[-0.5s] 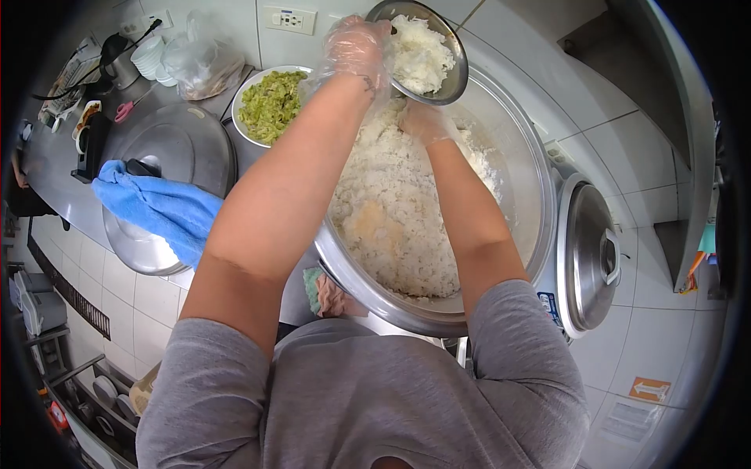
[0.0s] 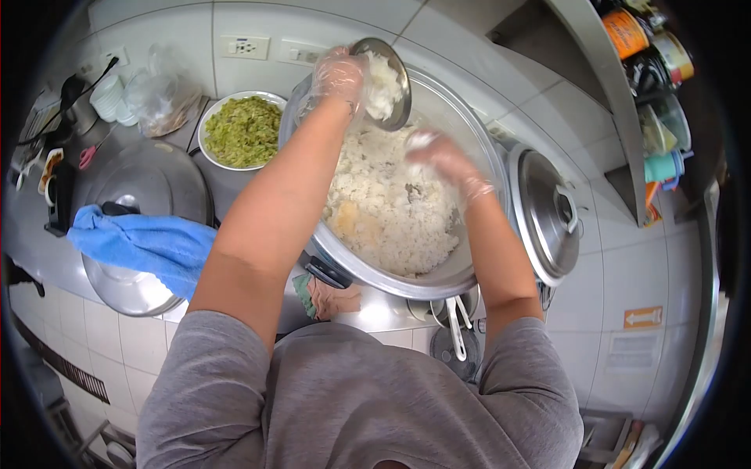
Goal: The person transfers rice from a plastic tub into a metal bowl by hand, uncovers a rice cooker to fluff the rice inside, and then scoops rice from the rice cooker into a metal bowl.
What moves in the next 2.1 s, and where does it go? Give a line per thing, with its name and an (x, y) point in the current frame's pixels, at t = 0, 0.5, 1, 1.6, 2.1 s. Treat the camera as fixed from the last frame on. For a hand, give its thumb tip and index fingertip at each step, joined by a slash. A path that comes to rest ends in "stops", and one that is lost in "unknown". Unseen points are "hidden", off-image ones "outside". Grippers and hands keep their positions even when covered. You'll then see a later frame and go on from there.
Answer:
small metal bowl of rice: (379, 84) (416, 115) (374, 145) (384, 149) (382, 152)
left hand: (363, 55)/(352, 55) (396, 81)/(382, 83) (334, 122)/(314, 111) (353, 129)/(313, 116) (352, 131)/(326, 121)
right hand: (405, 153)/(405, 136) (495, 150)/(494, 136) (433, 182)/(433, 161) (426, 211)/(435, 205) (393, 269)/(395, 258)

